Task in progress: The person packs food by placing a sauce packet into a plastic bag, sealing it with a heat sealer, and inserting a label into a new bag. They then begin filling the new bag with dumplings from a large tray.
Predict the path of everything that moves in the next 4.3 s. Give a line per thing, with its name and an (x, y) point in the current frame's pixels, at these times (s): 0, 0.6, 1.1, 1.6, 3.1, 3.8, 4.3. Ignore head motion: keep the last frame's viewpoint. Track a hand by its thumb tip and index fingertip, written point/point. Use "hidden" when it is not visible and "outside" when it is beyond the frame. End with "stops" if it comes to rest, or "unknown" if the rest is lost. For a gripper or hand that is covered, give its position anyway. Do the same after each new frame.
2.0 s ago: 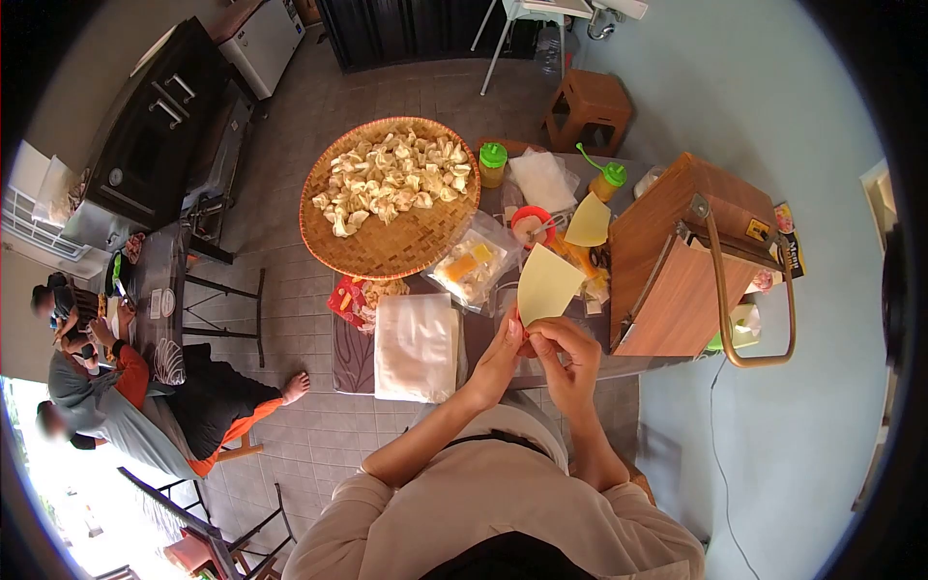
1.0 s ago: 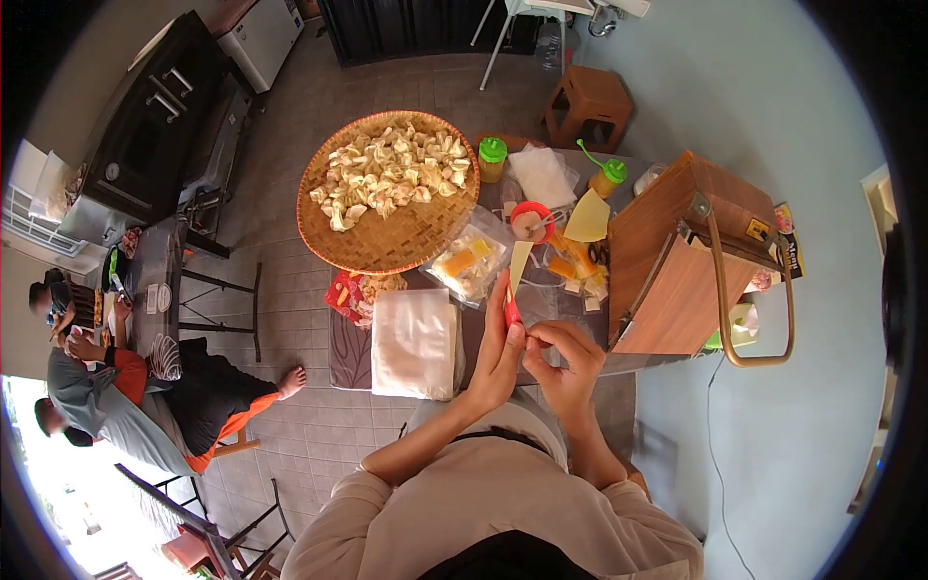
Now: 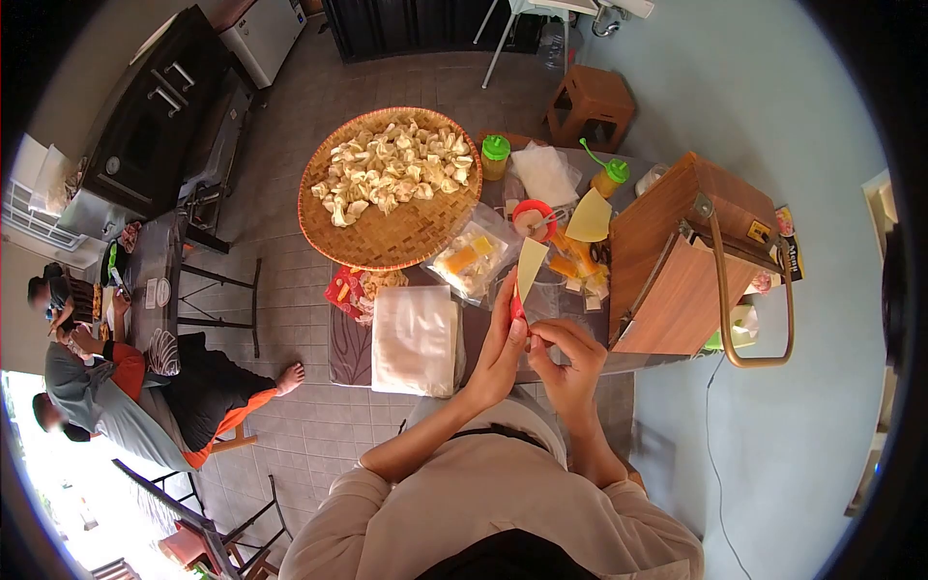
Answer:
red printed sticker label: (518, 304) (516, 309) (516, 308) (525, 309) (492, 316) (463, 325) (404, 329)
yellow sticker backing paper: (531, 267) (535, 277) (532, 273) (542, 275) (508, 284) (479, 295) (411, 325)
left hand: (520, 317)/(510, 275) (515, 315)/(519, 279) (517, 317)/(515, 275) (524, 320)/(525, 283) (487, 326)/(492, 291) (476, 338)/(463, 297) (402, 340)/(403, 340)
right hand: (536, 338)/(536, 327) (534, 338)/(530, 327) (534, 337)/(532, 328) (537, 338)/(536, 330) (514, 337)/(510, 333) (468, 341)/(470, 331) (422, 330)/(422, 330)

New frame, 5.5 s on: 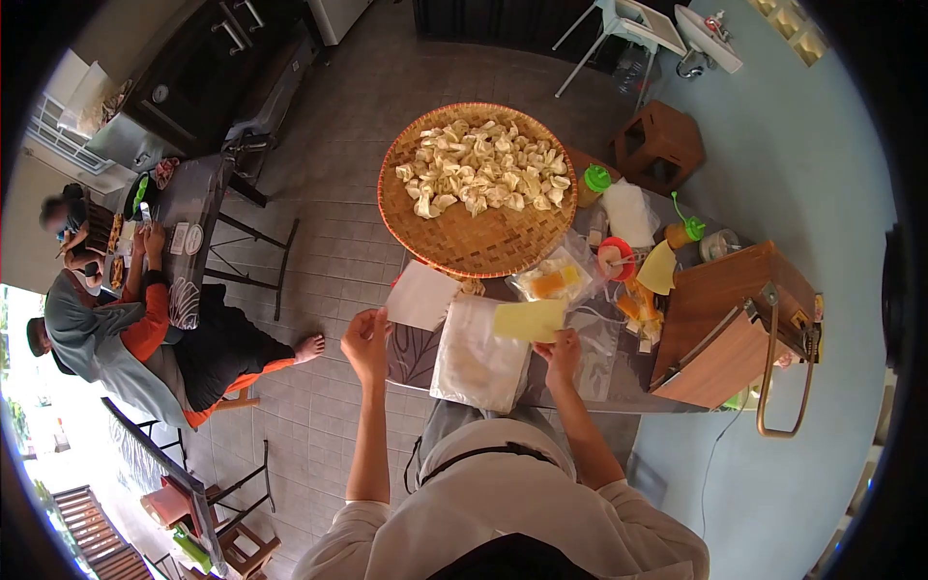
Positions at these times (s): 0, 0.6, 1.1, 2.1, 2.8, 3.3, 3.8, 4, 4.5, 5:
red printed sticker label: (422, 296) (432, 306) (580, 350) (587, 355) (587, 360) stops
yellow sticker backing paper: (529, 320) (679, 244) (654, 272) stops
left hand: (381, 309)/(383, 313) (424, 324)/(421, 326) (577, 357)/(569, 362) (571, 364)/(568, 358) (568, 368)/(564, 362) (571, 368)/(565, 363) (567, 368)/(561, 363) stops
right hand: (557, 328)/(555, 336) (680, 268)/(684, 270) (593, 388)/(609, 352) (604, 368)/(605, 358) (604, 372)/(606, 367) stops

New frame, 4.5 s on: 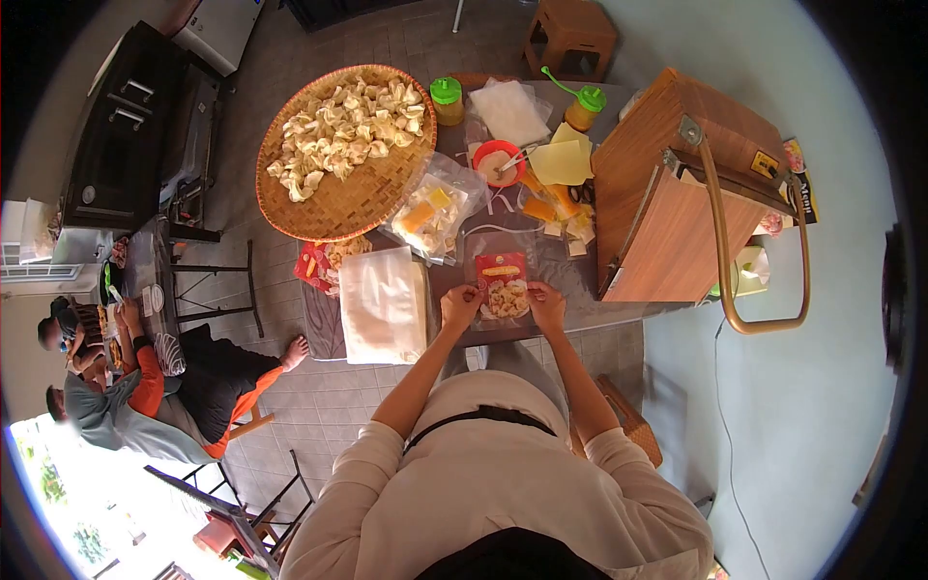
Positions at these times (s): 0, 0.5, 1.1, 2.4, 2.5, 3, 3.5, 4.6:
red printed sticker label: (503, 286) (503, 287) (505, 283) (508, 284) (510, 282) (510, 278) (509, 278) (502, 306)
clear plastic bag: (502, 280) (502, 280) (502, 280) (501, 301) stops
right hand: (526, 291)/(529, 285) (527, 286)/(530, 285) (526, 276)/(525, 277) (538, 283)/(534, 283) (539, 281)/(534, 282) (538, 276)/(532, 278) (536, 272)/(531, 274) (518, 313)/(531, 290)

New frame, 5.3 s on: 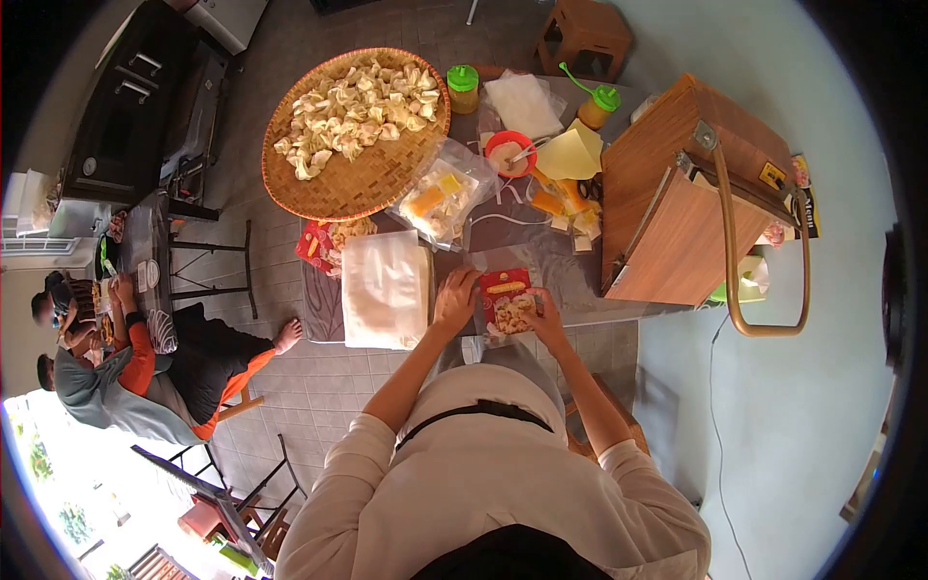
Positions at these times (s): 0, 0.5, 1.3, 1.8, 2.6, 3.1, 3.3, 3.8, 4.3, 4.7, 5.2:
red printed sticker label: (508, 300) (508, 300) (508, 300) (508, 301) (506, 297) (505, 295) (505, 297) (505, 296) (499, 301) (507, 299) (518, 267)
clear plastic bag: (505, 296) (507, 294) (507, 294) (507, 294) (507, 294) (507, 294) (507, 294) (507, 294) (507, 294) (507, 295) (518, 262)
right hand: (523, 311)/(530, 291) (524, 312)/(532, 292) (522, 316)/(529, 290) (520, 316)/(527, 287) (486, 311)/(484, 281) (491, 325)/(487, 293) (493, 341)/(491, 309) (484, 333)/(482, 302) (499, 308)/(500, 278) (531, 317)/(550, 299) (551, 295)/(549, 285)

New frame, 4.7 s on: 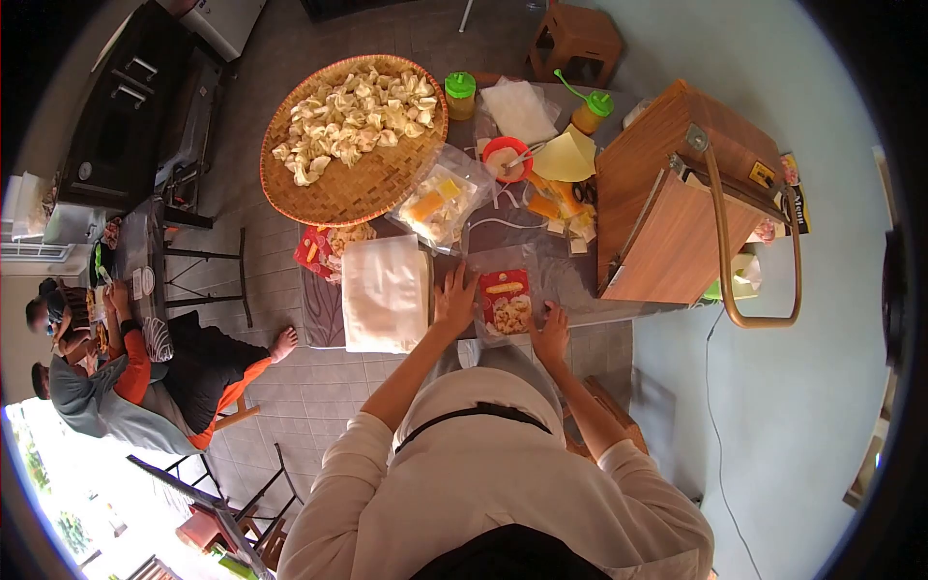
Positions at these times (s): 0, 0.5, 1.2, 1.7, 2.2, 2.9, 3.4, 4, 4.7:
red printed sticker label: (506, 302) (519, 268) (507, 216) (495, 229) (455, 289) (287, 242) (299, 227) (336, 214) (362, 244)
clear plastic bag: (506, 297) (519, 264) (521, 214) (509, 227) (467, 289) (292, 242) (308, 228) (347, 217) (373, 240)
left hand: (473, 306)/(475, 272) (498, 268)/(500, 257) (467, 259)/(476, 249) (451, 273)/(462, 252) (406, 261)/(425, 257) (252, 256)/(290, 216) (265, 253)/(301, 211) (250, 246)/(304, 193) (320, 220)/(326, 189)
right hand: (530, 319)/(548, 301) (551, 295)/(549, 286) (572, 224)/(566, 207) (563, 235)/(560, 220) (492, 256)/(491, 247) (379, 279)/(371, 247) (379, 253)/(392, 237) (431, 238)/(448, 235) (445, 257)/(475, 178)

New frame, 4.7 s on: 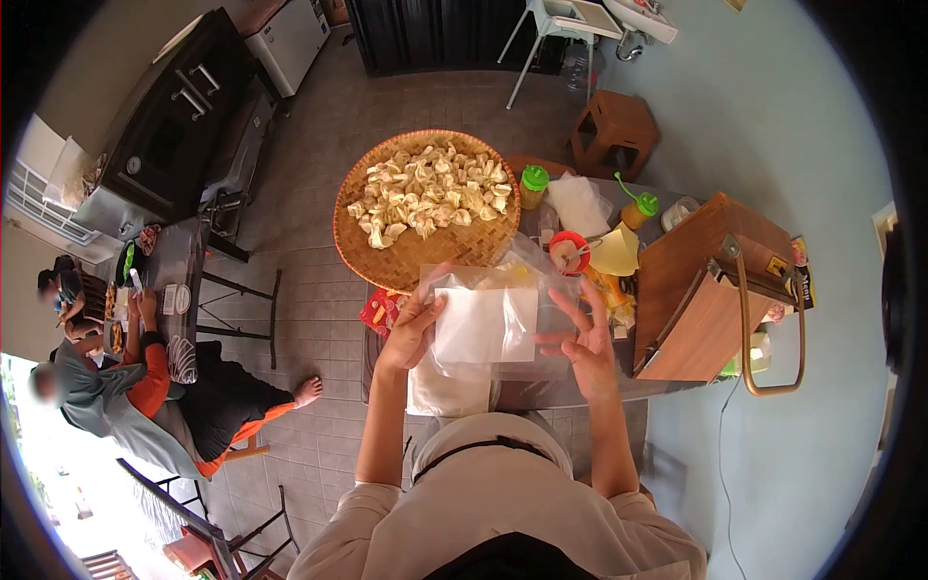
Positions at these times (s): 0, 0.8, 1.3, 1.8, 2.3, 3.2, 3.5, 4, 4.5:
red printed sticker label: (486, 325) (483, 324) (461, 340) (422, 302) (389, 290) (364, 305) (375, 265) (360, 286) (360, 289)
clear plastic bag: (497, 323) (499, 328) (481, 338) (441, 305) (405, 290) (380, 306) (388, 268) (375, 291) (372, 294)
left hand: (444, 297)/(446, 268) (439, 305)/(449, 285) (420, 308)/(435, 293) (384, 307)/(398, 299) (342, 295)/(353, 273) (410, 344)/(414, 289) (307, 309)/(290, 282) (308, 300)/(350, 273) (310, 297)/(352, 271)
right hand: (564, 345)/(584, 282) (577, 357)/(531, 309) (567, 325)/(503, 313) (471, 291)/(433, 283) (447, 276)/(409, 271) (388, 310)/(379, 292) (416, 247)/(392, 235) (380, 266)/(365, 256) (377, 273)/(366, 260)

